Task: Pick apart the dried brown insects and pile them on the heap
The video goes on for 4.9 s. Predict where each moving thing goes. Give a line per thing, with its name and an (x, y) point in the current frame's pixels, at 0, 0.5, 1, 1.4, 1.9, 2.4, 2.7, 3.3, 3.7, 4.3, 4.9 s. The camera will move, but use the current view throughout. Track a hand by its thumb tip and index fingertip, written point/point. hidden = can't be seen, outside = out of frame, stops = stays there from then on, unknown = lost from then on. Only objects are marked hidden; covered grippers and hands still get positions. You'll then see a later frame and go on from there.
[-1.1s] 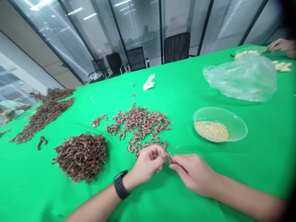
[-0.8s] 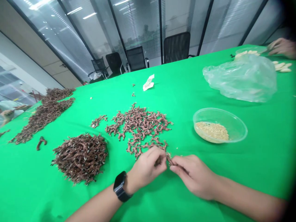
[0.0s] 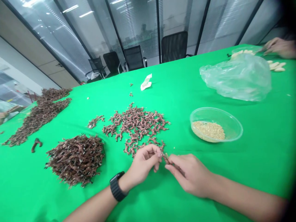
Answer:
left hand: (163, 154)/(161, 157) (164, 156)/(161, 158) (166, 158)/(160, 159) (161, 161)/(162, 160) (164, 156)/(161, 158) (164, 156)/(162, 161) (163, 157)/(163, 161) (164, 163)/(162, 162) (164, 161)/(162, 162) (165, 156)/(161, 158) (163, 156)/(161, 161)

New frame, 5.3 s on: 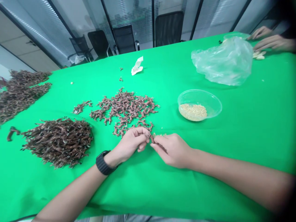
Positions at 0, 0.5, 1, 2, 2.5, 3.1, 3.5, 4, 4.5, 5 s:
dried brown insect: (152, 138) (153, 135) (143, 130) (140, 128) (153, 128) (151, 130) (146, 132) (154, 128) stops
left hand: (152, 136)/(149, 138) (152, 134)/(153, 130) (141, 123)/(140, 125) (140, 119)/(136, 122) (157, 131)/(157, 130) (155, 131)/(155, 130) (148, 124)/(152, 123) (154, 128)/(161, 122) (157, 128)/(158, 129) (158, 131)/(158, 128)
right hand: (153, 145)/(158, 149) (152, 142)/(161, 149) (158, 138)/(159, 140) (157, 130)/(156, 129) (157, 131)/(156, 125) (157, 129)/(157, 133) (159, 124)/(160, 127) (156, 132)/(156, 137) (157, 128)/(156, 131) (160, 127)/(159, 130)

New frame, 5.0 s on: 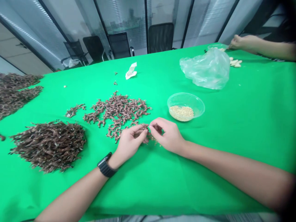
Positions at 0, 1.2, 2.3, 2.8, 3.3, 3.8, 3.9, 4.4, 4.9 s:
left hand: (149, 131)/(150, 129) (150, 134)/(152, 131) (150, 131)/(151, 136) (150, 132)/(152, 127) (149, 131)/(152, 125) (149, 135)/(152, 123) (149, 134)/(152, 125) (149, 133)/(151, 138) (149, 135)/(152, 124)

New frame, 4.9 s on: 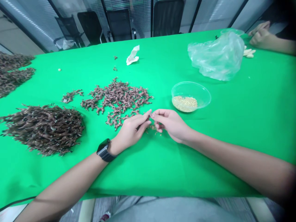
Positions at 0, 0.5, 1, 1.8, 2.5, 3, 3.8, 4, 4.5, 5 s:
left hand: (150, 123)/(153, 113) (151, 121)/(152, 127) (151, 121)/(154, 117) (151, 121)/(151, 128) (151, 124)/(154, 116) (151, 120)/(153, 124) (149, 123)/(153, 112) (147, 117)/(151, 112) (149, 119)/(152, 114) (150, 119)/(152, 114)

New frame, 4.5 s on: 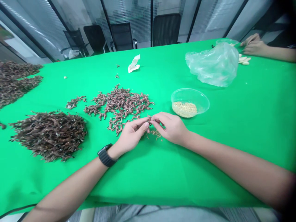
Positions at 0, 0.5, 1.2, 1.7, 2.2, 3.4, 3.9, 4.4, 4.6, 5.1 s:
right hand: (152, 123)/(152, 123) (153, 123)/(152, 125) (152, 122)/(152, 124) (149, 120)/(153, 123) (153, 122)/(151, 124) (152, 122)/(152, 124) (149, 118)/(152, 123) (151, 121)/(151, 124) (152, 122)/(152, 124) (149, 120)/(154, 125)

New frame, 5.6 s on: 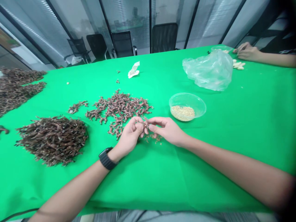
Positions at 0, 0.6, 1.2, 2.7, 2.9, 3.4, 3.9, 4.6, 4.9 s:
left hand: (146, 124)/(143, 124) (145, 125)/(145, 124) (145, 127)/(146, 128) (146, 125)/(145, 129) (147, 125)/(145, 131) (147, 130)/(146, 130) (147, 127)/(145, 130) (146, 131)/(146, 129) (147, 128)/(144, 132)

